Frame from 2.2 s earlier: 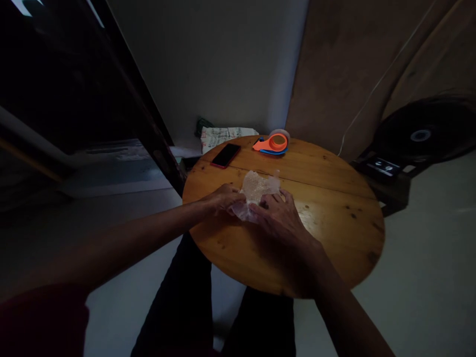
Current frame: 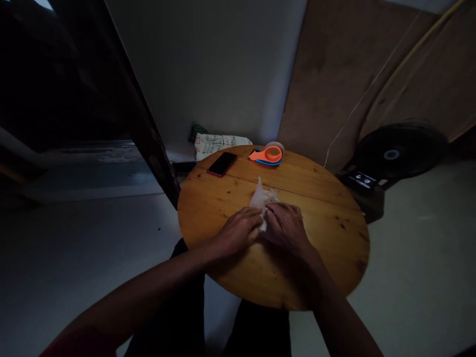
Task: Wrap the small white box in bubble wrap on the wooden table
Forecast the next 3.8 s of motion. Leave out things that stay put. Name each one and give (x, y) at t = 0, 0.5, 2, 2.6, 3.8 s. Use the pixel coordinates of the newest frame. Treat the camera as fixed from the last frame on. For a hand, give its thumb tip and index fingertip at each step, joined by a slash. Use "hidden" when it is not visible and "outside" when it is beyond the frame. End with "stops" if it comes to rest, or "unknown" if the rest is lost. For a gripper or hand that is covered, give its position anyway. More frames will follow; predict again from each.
left hand: (257, 228)/(263, 230) (257, 229)/(260, 232) (256, 228)/(262, 232) (254, 225)/(261, 216) (255, 222)/(258, 221)
right hand: (269, 212)/(264, 208) (260, 192)/(261, 195) (268, 216)/(269, 223) (261, 215)/(261, 223) (268, 219)/(262, 214)

